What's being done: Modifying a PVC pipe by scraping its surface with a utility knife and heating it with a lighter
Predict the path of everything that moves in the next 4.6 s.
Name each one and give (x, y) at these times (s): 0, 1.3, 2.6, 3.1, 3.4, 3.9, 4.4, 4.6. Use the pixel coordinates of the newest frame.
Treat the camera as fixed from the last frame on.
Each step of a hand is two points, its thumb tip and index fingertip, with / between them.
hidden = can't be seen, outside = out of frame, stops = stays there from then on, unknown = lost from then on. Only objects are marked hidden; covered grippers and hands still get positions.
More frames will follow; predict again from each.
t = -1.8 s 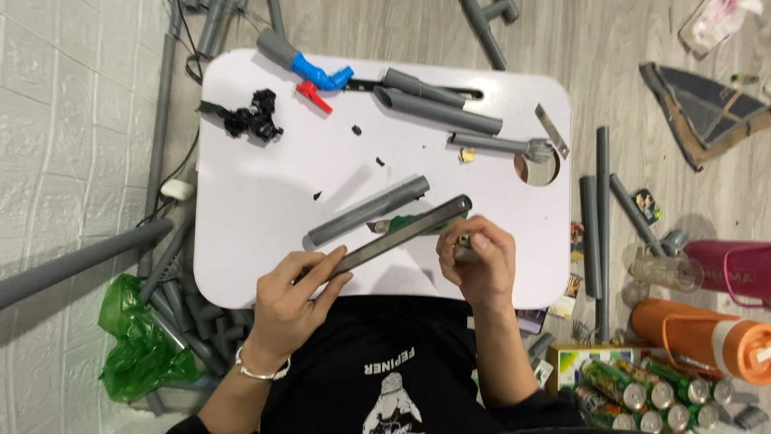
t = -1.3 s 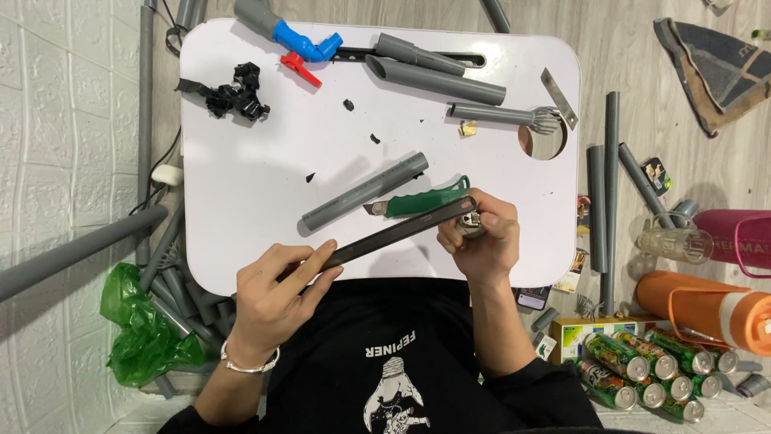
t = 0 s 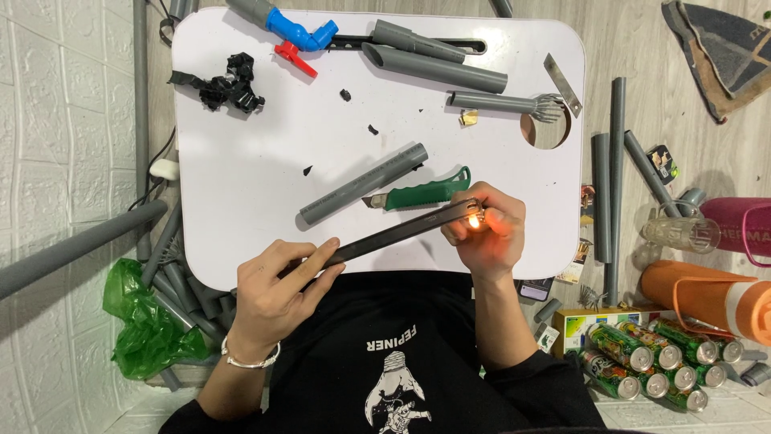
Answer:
right hand: (486, 214)/(459, 218) (491, 222)/(453, 213) (490, 222)/(472, 184) (484, 223)/(468, 188) stops

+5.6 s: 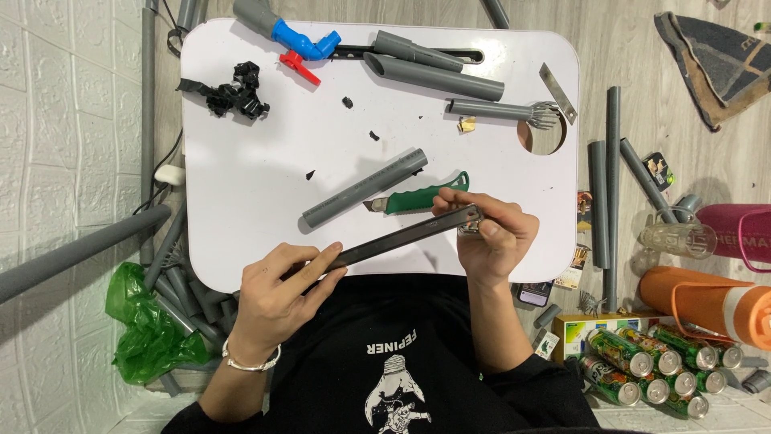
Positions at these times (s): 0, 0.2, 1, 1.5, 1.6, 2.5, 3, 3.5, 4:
metal hacksaw blade: (384, 244) (384, 242) (384, 245) (385, 243) (385, 244) (385, 244) (386, 245) (383, 239) (464, 239)
white lighter with metal top: (472, 227) (477, 224) (476, 227) (465, 232) (463, 232) (466, 230) (473, 228) (516, 198) (479, 203)
left hand: (341, 264)/(341, 247) (339, 263)/(339, 245) (340, 264)/(340, 248) (342, 263)/(343, 247) (342, 263)/(342, 246) (340, 263)/(342, 247) (342, 264)/(342, 248) (342, 264)/(346, 243) (412, 272)/(418, 282)
right hand: (480, 226)/(460, 196) (487, 225)/(467, 193) (485, 226)/(465, 196) (471, 229)/(452, 203) (471, 230)/(452, 203) (475, 229)/(454, 201) (482, 228)/(462, 198) (508, 181)/(504, 169) (482, 230)/(456, 229)

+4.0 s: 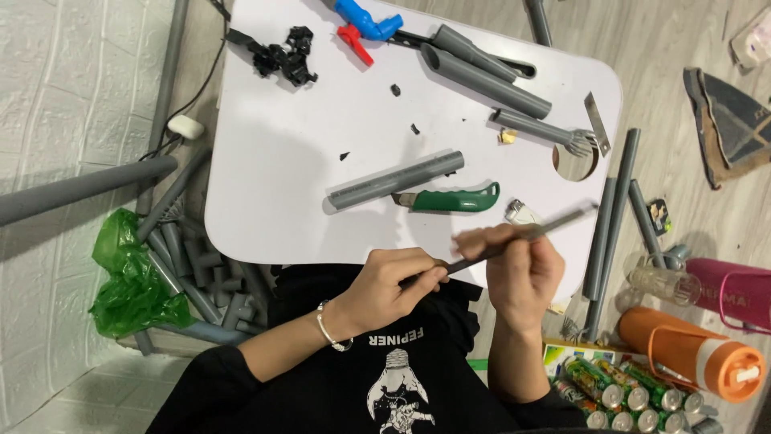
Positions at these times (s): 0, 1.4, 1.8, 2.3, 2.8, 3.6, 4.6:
metal hacksaw blade: (500, 247) (538, 183) (535, 182) (527, 188) (532, 188) (532, 194) hidden
gray PVC pipe with printed text: (396, 181) (392, 189) (390, 192) (388, 193) (389, 194) (389, 195) (379, 204)
left hand: (441, 270)/(444, 281) (355, 204)/(352, 184) (355, 204)/(351, 186) (354, 204)/(352, 185) (355, 206)/(353, 187) (356, 207)/(353, 188) (349, 219)/(353, 199)
right hand: (520, 242)/(493, 236) (452, 186)/(458, 191) (447, 187)/(461, 194) (437, 194)/(452, 199) (450, 193)/(463, 201) (454, 196)/(460, 204) (437, 206)/(438, 203)

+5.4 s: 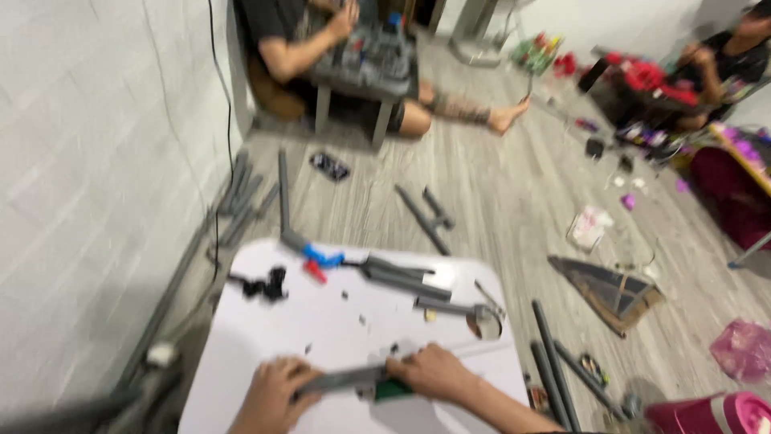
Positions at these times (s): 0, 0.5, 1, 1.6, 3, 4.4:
metal hacksaw blade: hidden (466, 337) (459, 350) (458, 362) (460, 364) (465, 364)
gray PVC pipe with printed text: (347, 379) (352, 354) (353, 358) (348, 372) stops
left hand: (319, 392)/(324, 372) (326, 371)/(325, 351) (325, 374)/(322, 358) (322, 388)/(319, 372) (321, 393)/(318, 378) (322, 395)/(323, 376)
right hand: (401, 372)/(397, 367) (410, 348)/(401, 345) (402, 359)/(404, 362) (400, 371)/(408, 378) (400, 372)/(408, 381) (409, 373)/(406, 377)

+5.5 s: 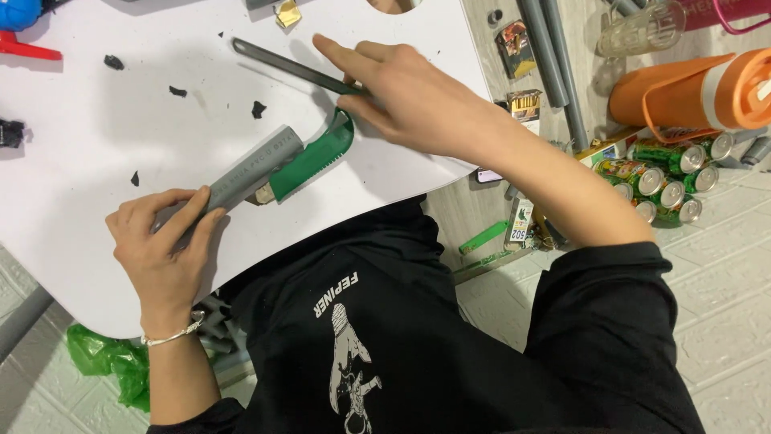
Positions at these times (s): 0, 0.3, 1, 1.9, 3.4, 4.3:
metal hacksaw blade: (343, 88) (349, 87) (349, 87) (349, 87) (325, 139) (329, 126)
gray PVC pipe with printed text: (235, 186) (223, 191) (210, 186) (210, 186) (199, 191) (201, 193)
left hand: (221, 204)/(206, 193) (203, 208)/(187, 199) (306, 292)/(303, 269) (292, 301)/(273, 273) (177, 225)/(148, 212) (179, 228)/(151, 210)
right hand: (342, 103)/(318, 39) (577, 48)/(557, 49) (497, 126)/(510, 114) (386, 203)/(402, 164) (330, 127)/(249, 170) (334, 116)/(265, 152)

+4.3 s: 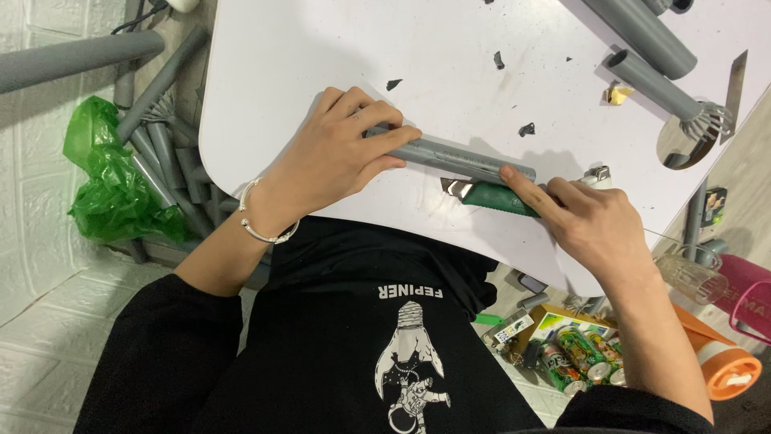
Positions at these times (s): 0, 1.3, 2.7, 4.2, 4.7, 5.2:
right hand: (577, 196)/(509, 170) (581, 198)/(498, 170) stops

